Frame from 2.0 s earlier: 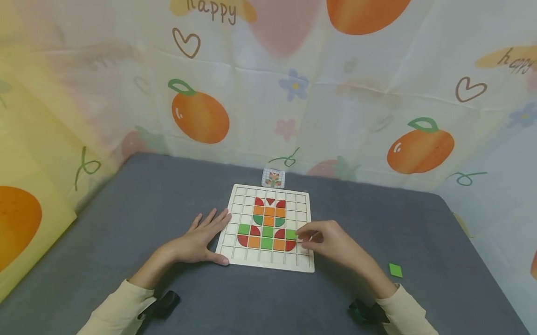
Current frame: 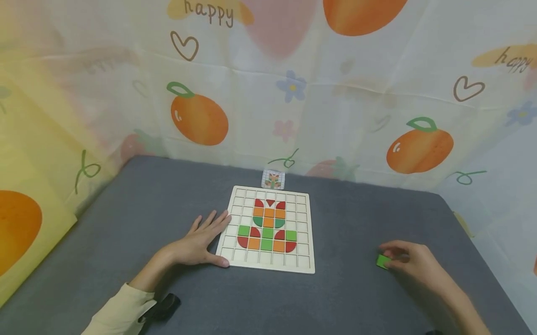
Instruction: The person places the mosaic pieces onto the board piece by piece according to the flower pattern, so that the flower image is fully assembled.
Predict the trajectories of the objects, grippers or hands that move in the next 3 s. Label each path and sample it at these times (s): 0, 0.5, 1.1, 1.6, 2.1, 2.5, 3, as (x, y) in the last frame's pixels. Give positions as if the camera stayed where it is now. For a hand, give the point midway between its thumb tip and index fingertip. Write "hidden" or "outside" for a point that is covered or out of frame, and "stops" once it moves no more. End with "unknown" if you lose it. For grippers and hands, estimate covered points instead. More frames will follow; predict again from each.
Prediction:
green square mosaic tile: (383, 262) (362, 255) (342, 247) (324, 244) (299, 247) (275, 253) hidden
right hand: (374, 256) (353, 248) (335, 241) (317, 239) (292, 241) (268, 248) unknown

